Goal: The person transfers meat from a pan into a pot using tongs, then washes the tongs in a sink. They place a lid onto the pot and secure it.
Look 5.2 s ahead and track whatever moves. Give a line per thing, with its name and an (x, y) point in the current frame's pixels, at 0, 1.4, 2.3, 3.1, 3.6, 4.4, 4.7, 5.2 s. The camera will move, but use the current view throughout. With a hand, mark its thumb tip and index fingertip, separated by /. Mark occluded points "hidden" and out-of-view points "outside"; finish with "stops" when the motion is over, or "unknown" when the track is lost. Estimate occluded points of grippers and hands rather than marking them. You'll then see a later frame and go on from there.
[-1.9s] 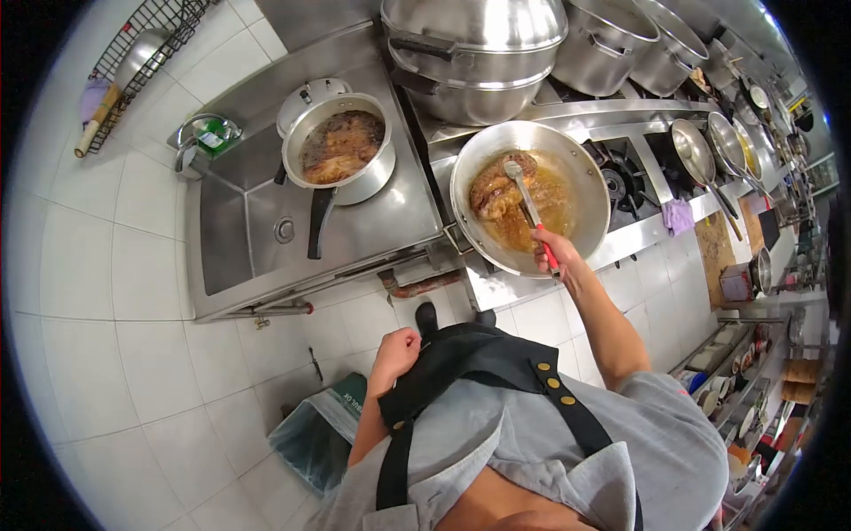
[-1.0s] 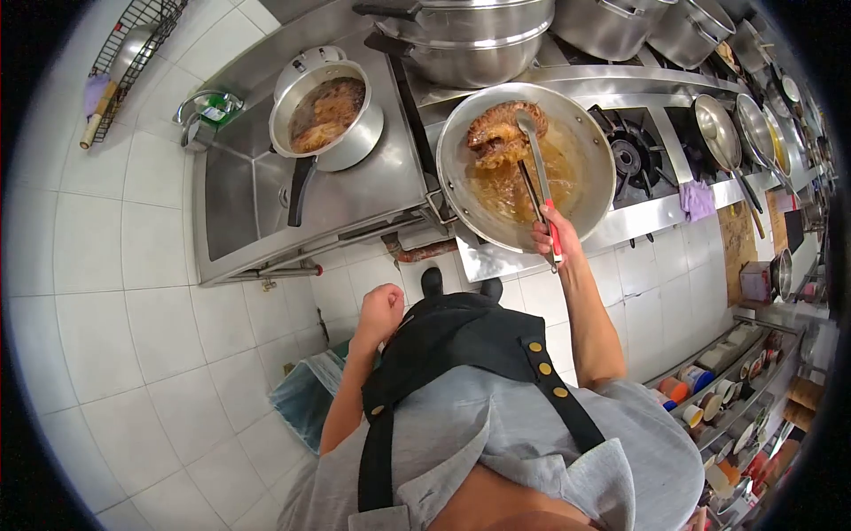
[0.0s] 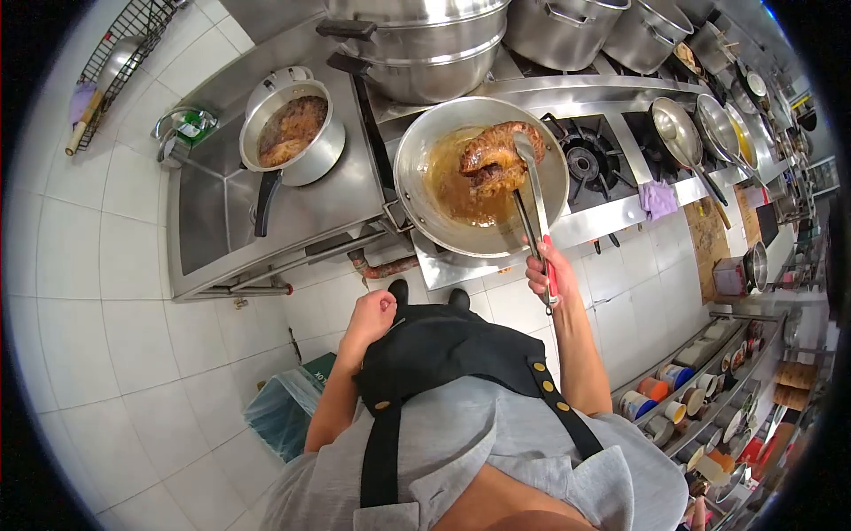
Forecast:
metal tongs with red handle: (539, 219) (240, 172) (231, 149) (261, 166) (274, 151) (283, 143) (279, 124) (264, 141)
golden-brown seared piece of meat: (500, 157) (221, 131) (217, 125) (286, 111) (275, 109) (270, 120) stops
left hand: (394, 299)/(392, 297) (279, 348)/(281, 348) (211, 192)/(211, 186) (271, 129)/(272, 108) (273, 127)/(278, 108) (225, 196)/(228, 189) (241, 256)/(254, 249) (235, 253)/(254, 242)
right hand: (543, 238)/(525, 235) (237, 180)/(240, 185) (228, 142)/(233, 165) (252, 191)/(278, 189) (279, 176)/(294, 173) (285, 172)/(305, 160) (280, 148)/(295, 121) (261, 159)/(273, 168)

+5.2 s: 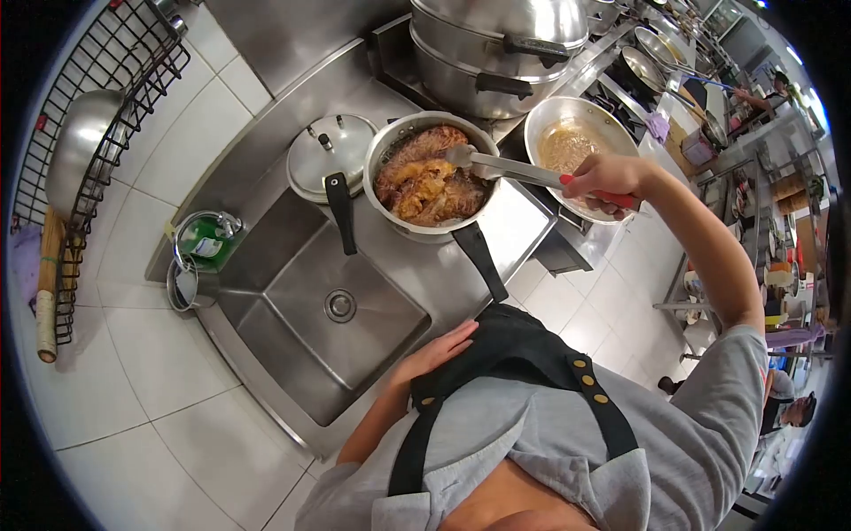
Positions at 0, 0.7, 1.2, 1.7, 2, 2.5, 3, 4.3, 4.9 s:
metal tongs with red handle: (539, 177) (514, 163) (524, 172) (516, 186) (525, 185) (546, 183) (547, 183) (549, 165) (521, 171)
golden-brown seared piece of meat: (420, 173) (425, 157) (420, 165) (413, 171) (416, 175) (430, 154) (433, 151) (419, 169) (419, 169)
left hand: (467, 341)/(473, 317) (429, 193)/(414, 168) (385, 192)/(360, 171) (283, 199)/(245, 179) (270, 221)/(241, 206) (431, 191)/(414, 164) (438, 182)/(416, 151) (387, 196)/(363, 178) (367, 294)/(354, 290)
right hand: (570, 193)/(586, 199) (530, 170)/(542, 181) (556, 185)/(570, 192) (563, 204)/(574, 207) (566, 201)/(573, 206) (582, 212)/(594, 191) (584, 214)/(582, 183) (590, 194)/(597, 181) (549, 163)/(552, 192)

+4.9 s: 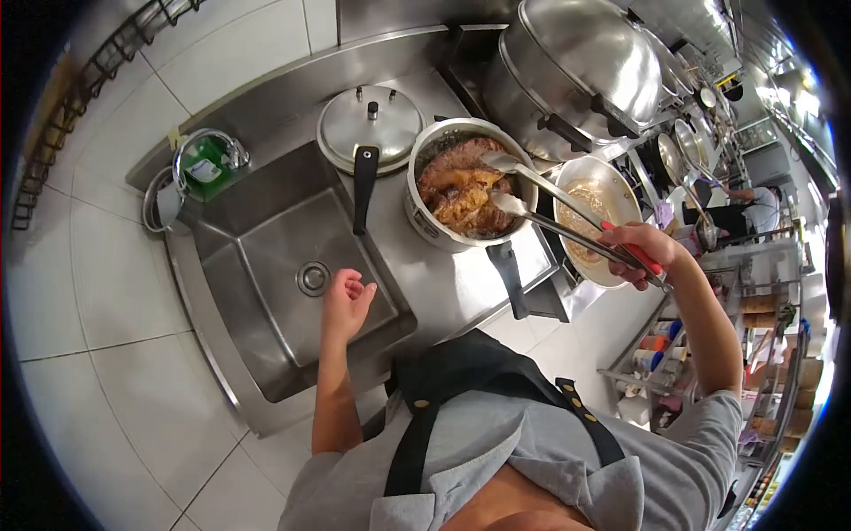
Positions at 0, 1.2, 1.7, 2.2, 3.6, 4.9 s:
metal tongs with red handle: (578, 223) (549, 206) (514, 204) (515, 231) (539, 244) (539, 242)
golden-brown seared piece of meat: (460, 179) (460, 179) (462, 179) (469, 184) (503, 179) (498, 183)
left hand: (373, 282)/(359, 274) (374, 285)/(362, 280) (380, 291)/(368, 286) (372, 295)/(361, 291) (448, 156)/(443, 156) (482, 148)/(485, 156)
right hand: (608, 227)/(596, 250) (566, 190)/(551, 228) (513, 206)/(516, 226) (520, 254)/(516, 257) (547, 271)/(541, 263) (549, 270)/(543, 265)

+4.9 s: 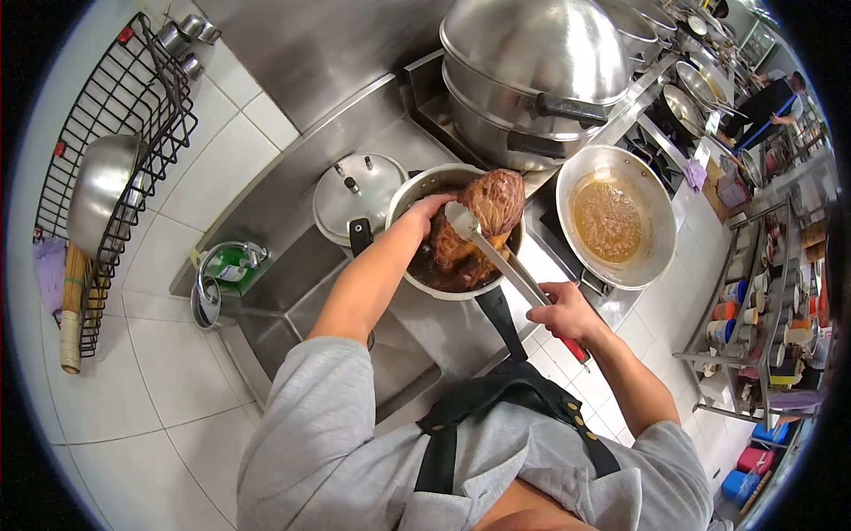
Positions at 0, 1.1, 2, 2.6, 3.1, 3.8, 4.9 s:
metal tongs with red handle: (521, 281) (522, 281) (489, 268) (522, 236) (478, 203) (548, 266) (559, 266)
golden-brown seared piece of meat: (479, 223) (483, 223) (444, 235) (431, 240) (424, 240) (424, 264) (424, 264)
pale brown chunk of meat: hidden (429, 182) (431, 174) (427, 179) (423, 192) (459, 212) (459, 225)
left hand: (458, 189)/(466, 195) (440, 190)/(405, 166) (444, 195)/(406, 164) (429, 196)/(395, 172) (420, 205)/(387, 184) (454, 196)/(447, 195) (432, 187)/(428, 189)
right hand: (533, 312)/(534, 302) (532, 313)/(531, 305) (472, 261)/(484, 268) (546, 259)/(561, 243) (496, 221)/(500, 201) (588, 294)/(592, 263) (577, 283)/(584, 267)

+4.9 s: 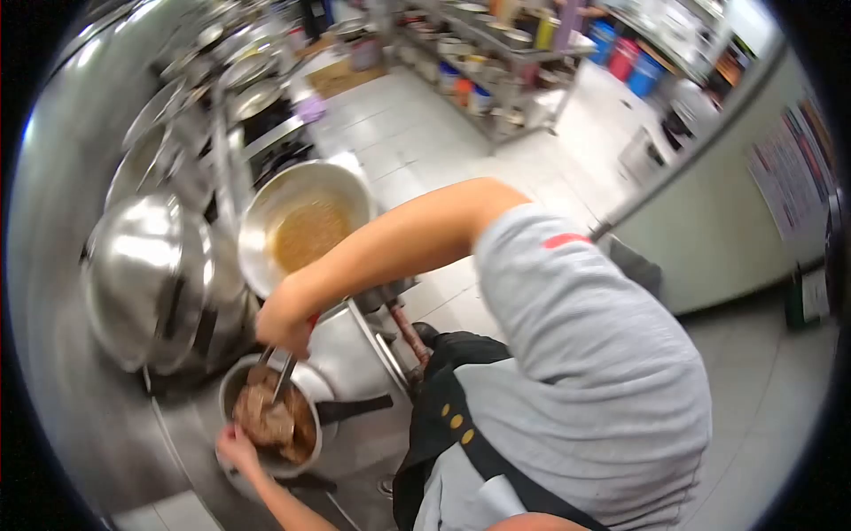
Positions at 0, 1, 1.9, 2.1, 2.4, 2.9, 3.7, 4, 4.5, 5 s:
metal tongs with red handle: (289, 365) (276, 390) outside outside outside outside outside outside outside outside
pale gray sponge: outside outside outside outside outside outside outside (381, 525) (389, 520) outside
left hand: (236, 422)/(238, 423) (301, 493)/(285, 502) outside outside outside outside outside (382, 521)/(384, 525) (367, 529)/(376, 524) outside
right hand: (307, 351)/(299, 333) (302, 375)/(267, 363) outside/(344, 525) outside outside outside outside outside (424, 530)/(416, 519) outside

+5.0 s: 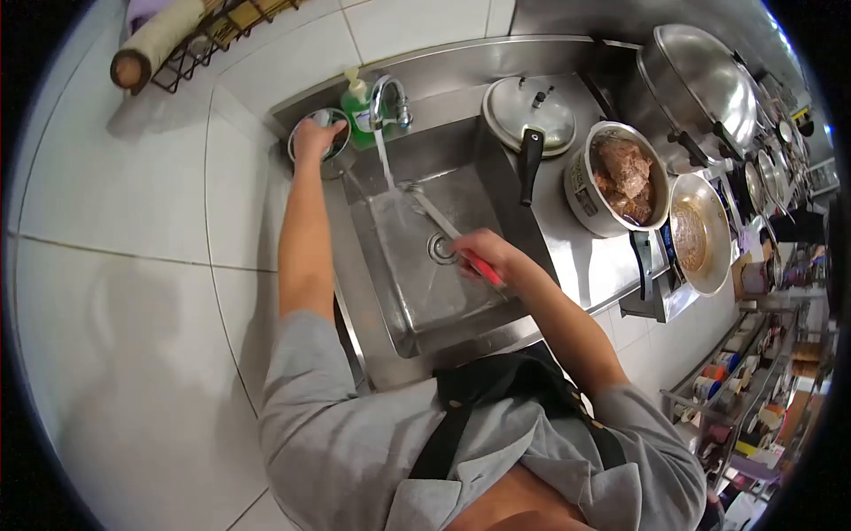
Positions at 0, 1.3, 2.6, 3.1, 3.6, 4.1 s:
metal tongs with red handle: (455, 235) (440, 206) (420, 195) (395, 256) (406, 243) hidden
pale gray sponge: (322, 122) (322, 141) stops
left hand: (341, 119)/(313, 124) (399, 146)/(405, 153) (416, 150)/(407, 159) (392, 158)/(403, 163) (382, 164)/(387, 160) (386, 174)/(395, 179)
right hand: (451, 241)/(459, 249) (429, 198)/(433, 207) (411, 188)/(419, 198) (389, 177)/(388, 175) (365, 165)/(367, 158) (377, 165)/(382, 158)

